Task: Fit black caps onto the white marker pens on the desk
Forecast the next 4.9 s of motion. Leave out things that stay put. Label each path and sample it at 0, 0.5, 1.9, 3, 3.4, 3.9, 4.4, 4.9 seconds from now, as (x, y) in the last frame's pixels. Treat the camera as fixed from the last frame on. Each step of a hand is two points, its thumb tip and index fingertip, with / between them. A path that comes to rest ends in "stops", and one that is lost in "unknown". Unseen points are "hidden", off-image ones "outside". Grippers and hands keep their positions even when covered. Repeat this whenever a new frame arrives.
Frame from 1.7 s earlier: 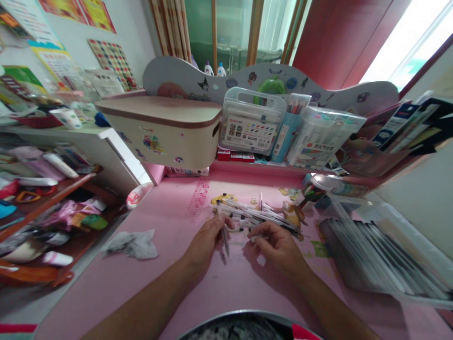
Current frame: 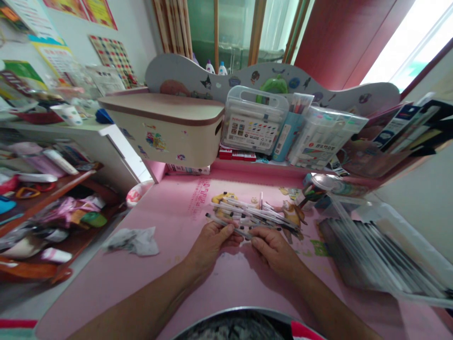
white marker pen with black cap: (229, 227) (257, 231) (373, 227) hidden hidden hidden hidden hidden
thin pen refill: hidden hidden hidden hidden hidden hidden (264, 216) (282, 219)
left hand: (239, 226)/(237, 227) (240, 234)/(230, 207) (232, 223)/(230, 213) (241, 232)/(241, 225) (228, 214)/(231, 224) (237, 223)/(229, 224) (227, 216)/(228, 215) (223, 216)/(226, 214)
right hand: (252, 241)/(245, 246) (277, 240)/(268, 241) (376, 231)/(366, 227) (258, 229)/(253, 229) (262, 220)/(259, 226) (262, 223)/(261, 226) (257, 223)/(260, 216) (265, 220)/(263, 222)

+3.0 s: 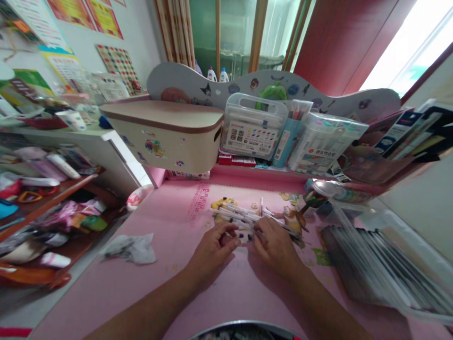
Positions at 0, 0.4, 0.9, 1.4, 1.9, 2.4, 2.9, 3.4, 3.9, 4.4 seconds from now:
translucent white marker pen: hidden (230, 236) (232, 236) (225, 239) (224, 239) (223, 239) (221, 246) (225, 228) stops
thin pen refill: hidden hidden hidden (263, 223) (281, 228) (253, 237) (248, 237) (244, 229) (238, 226) hidden
left hand: (240, 240)/(240, 232) (227, 221)/(230, 231) (236, 231)/(228, 231) (226, 223)/(227, 222) (222, 222)/(225, 221) (222, 222)/(225, 221) (218, 223)/(221, 221) (220, 222)/(222, 220) (222, 222)/(220, 219) (224, 223)/(221, 220)
right hand: (258, 236)/(253, 236) (262, 227)/(259, 233) (262, 230)/(261, 232) (256, 230)/(259, 223) (264, 228)/(262, 230) (256, 236)/(249, 226) (255, 239)/(247, 227) (250, 238)/(248, 240) (254, 235)/(246, 232) (253, 235)/(247, 231)

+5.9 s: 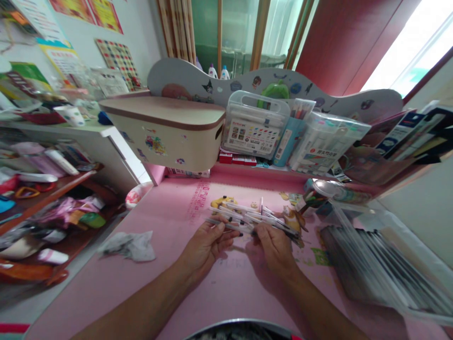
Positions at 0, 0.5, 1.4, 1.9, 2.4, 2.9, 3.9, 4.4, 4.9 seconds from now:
translucent white marker pen: (231, 226) (230, 225) (229, 227) (227, 227) (211, 233) (215, 234) (242, 236) (240, 241) (241, 242)
left hand: (225, 225)/(222, 222) (226, 224)/(222, 221) (227, 225)/(223, 223) (228, 225)/(225, 224) (215, 217)/(217, 219) (223, 222)/(223, 225) (243, 245)/(249, 243) (243, 249)/(249, 250) (242, 248)/(251, 249)
right hand: (258, 230)/(254, 243) (252, 238)/(250, 240) (253, 235)/(253, 248) (249, 235)/(250, 250) (240, 236)/(234, 234) (245, 230)/(242, 230) (246, 231)/(251, 227) (249, 232)/(246, 235) (246, 229)/(246, 238)

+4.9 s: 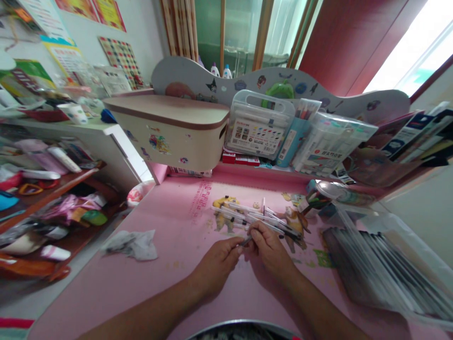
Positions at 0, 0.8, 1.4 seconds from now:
translucent white marker pen: (244, 243) (259, 228) (419, 242)
left hand: (245, 249)/(254, 250) (242, 240)/(243, 240) (243, 246)/(244, 240)
right hand: (249, 230)/(249, 238) (273, 221)/(271, 219) (408, 245)/(412, 239)

